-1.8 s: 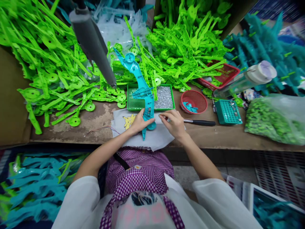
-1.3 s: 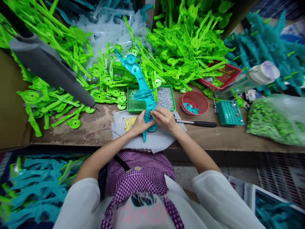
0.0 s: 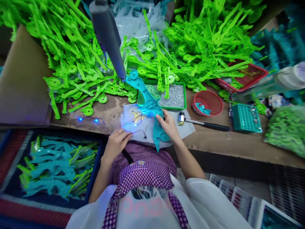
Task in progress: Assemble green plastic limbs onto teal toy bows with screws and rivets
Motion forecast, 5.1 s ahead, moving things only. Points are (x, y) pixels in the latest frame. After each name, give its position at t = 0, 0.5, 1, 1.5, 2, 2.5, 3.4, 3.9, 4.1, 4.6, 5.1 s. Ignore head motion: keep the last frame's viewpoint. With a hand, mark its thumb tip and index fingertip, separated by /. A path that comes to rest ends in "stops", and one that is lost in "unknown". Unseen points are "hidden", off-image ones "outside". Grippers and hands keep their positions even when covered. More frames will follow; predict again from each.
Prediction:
teal toy bow body: (152, 106) (151, 106) (150, 105) (150, 105) (163, 120) (149, 123) stops
thin wire with LED lights: (122, 128) (131, 131) (137, 128) (135, 132) (136, 135) (149, 139) (132, 132) (131, 134) (131, 139) (143, 120) (145, 128)
left hand: (132, 136)/(132, 135) (137, 130)/(138, 126) (146, 128)/(147, 128) (157, 145)/(158, 144) (155, 152)/(159, 152) (149, 150)/(150, 141) (130, 136)/(128, 135) (122, 139)/(120, 139) (108, 136)/(105, 137) (98, 113)/(103, 116) (127, 126)/(125, 126)
right hand: (155, 115)/(155, 108) (149, 130)/(150, 129) (147, 131)/(146, 128) (156, 120)/(158, 112) (179, 132)/(174, 125) (173, 123)/(169, 120) (149, 114)/(143, 107) (138, 148)/(135, 139) (146, 138)/(144, 139) (237, 116)/(237, 119) (241, 116)/(241, 108)

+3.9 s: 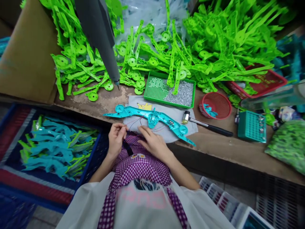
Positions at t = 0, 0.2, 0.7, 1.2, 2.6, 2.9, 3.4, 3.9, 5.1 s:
thin wire with LED lights: (133, 125) (133, 130) (150, 110) (153, 117) (153, 132) (152, 130) (152, 134) stops
left hand: (125, 128)/(123, 127) (112, 122)/(109, 123) (105, 96)/(111, 100) (133, 115)/(130, 115) (144, 118)/(143, 123) (145, 119)/(143, 122) (146, 117)/(144, 114) (149, 116)/(150, 117) (151, 122)/(151, 116)
right hand: (139, 139)/(137, 130) (149, 130)/(146, 131) (247, 122)/(248, 124) (254, 121)/(257, 112) (158, 141)/(158, 144) (154, 137)/(153, 139) (160, 123)/(158, 125) (165, 126)/(165, 129) (158, 119)/(159, 121)

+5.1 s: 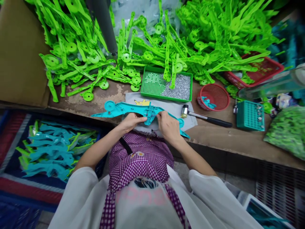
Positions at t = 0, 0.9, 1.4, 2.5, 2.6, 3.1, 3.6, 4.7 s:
teal toy bow body: (151, 113) (149, 113) (146, 114) (146, 115) (146, 114) (150, 106) (148, 108) (153, 112)
thin wire with LED lights: (152, 130) (152, 127) (151, 129) (152, 129) (143, 121) (125, 107) (124, 105) (110, 105)
left hand: (149, 118)/(149, 112) (141, 112)/(144, 112) (135, 113)/(137, 113) (131, 113)/(132, 113) (125, 110)/(126, 109) (96, 112)/(95, 112) (91, 104)/(88, 106) (101, 107)/(94, 104)
right hand: (157, 115)/(157, 117) (153, 115)/(151, 113) (153, 118)/(149, 119) (154, 120)/(147, 117) (154, 120)/(147, 113) (165, 127)/(165, 124) (171, 99)/(171, 101) (163, 115)/(164, 109)

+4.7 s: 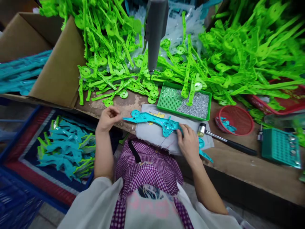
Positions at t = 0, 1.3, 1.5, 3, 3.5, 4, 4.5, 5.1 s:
teal toy bow body: (168, 125) (163, 125) (162, 123) (150, 129) (160, 128) (160, 128) (167, 129) (166, 132)
green plastic limb with round end: hidden hidden hidden (103, 90) (129, 118) (136, 136) (143, 116) (139, 116)
left hand: (121, 115)/(115, 112) (110, 90)/(110, 85) (116, 79)/(114, 69) (91, 88)/(91, 93) (107, 128)/(110, 129) (123, 118)/(124, 118) (133, 131)/(135, 125) (130, 131)/(132, 126)
right hand: (178, 130)/(179, 124) (156, 123)/(154, 115) (156, 125)/(153, 121) (117, 116)/(115, 117) (142, 119)/(146, 108) (146, 141)/(146, 143) (146, 119)/(145, 119) (142, 117)/(143, 119)

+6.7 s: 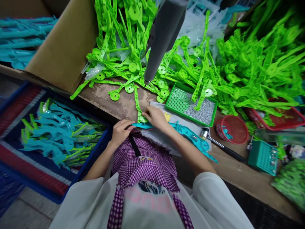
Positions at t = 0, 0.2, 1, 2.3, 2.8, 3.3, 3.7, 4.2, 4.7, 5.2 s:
green plastic limb with round end: (139, 108) (140, 108) (137, 102) (139, 107) stops
left hand: (135, 125)/(135, 122) (134, 127)/(134, 122) (136, 119)/(139, 121) (140, 113)/(142, 108) (140, 113)/(142, 108) (140, 112)/(142, 108) (140, 113)/(142, 109) (137, 113)/(141, 106) (134, 106)/(138, 101) (135, 99)/(140, 97)
right hand: (143, 112)/(145, 114) (145, 114)/(145, 114) (130, 124)/(126, 112) (138, 97)/(140, 98) (135, 97)/(139, 98) (140, 95)/(141, 95) (139, 101)/(140, 102) (140, 98)/(144, 101) (139, 101)/(142, 101) (138, 100)/(140, 102)

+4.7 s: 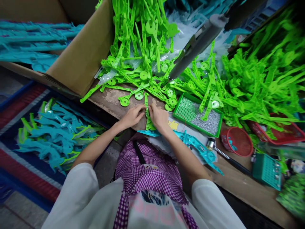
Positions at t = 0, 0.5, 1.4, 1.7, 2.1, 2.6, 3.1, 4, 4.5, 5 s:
left hand: (144, 113)/(148, 107) (145, 106)/(149, 103) (146, 106)/(149, 103) (146, 106)/(149, 104) (146, 106)/(149, 104) (146, 106)/(149, 104) (147, 114)/(148, 105) (147, 115)/(148, 105) (148, 116)/(149, 104) (145, 113)/(146, 109)
right hand: (149, 107)/(151, 108) (148, 106)/(148, 108) (150, 116)/(147, 116) (149, 116)/(149, 118) (147, 115)/(148, 116) (148, 117)/(152, 117) (148, 116)/(152, 116) (148, 118)/(152, 114) (148, 116)/(149, 115) (150, 112)/(148, 107)

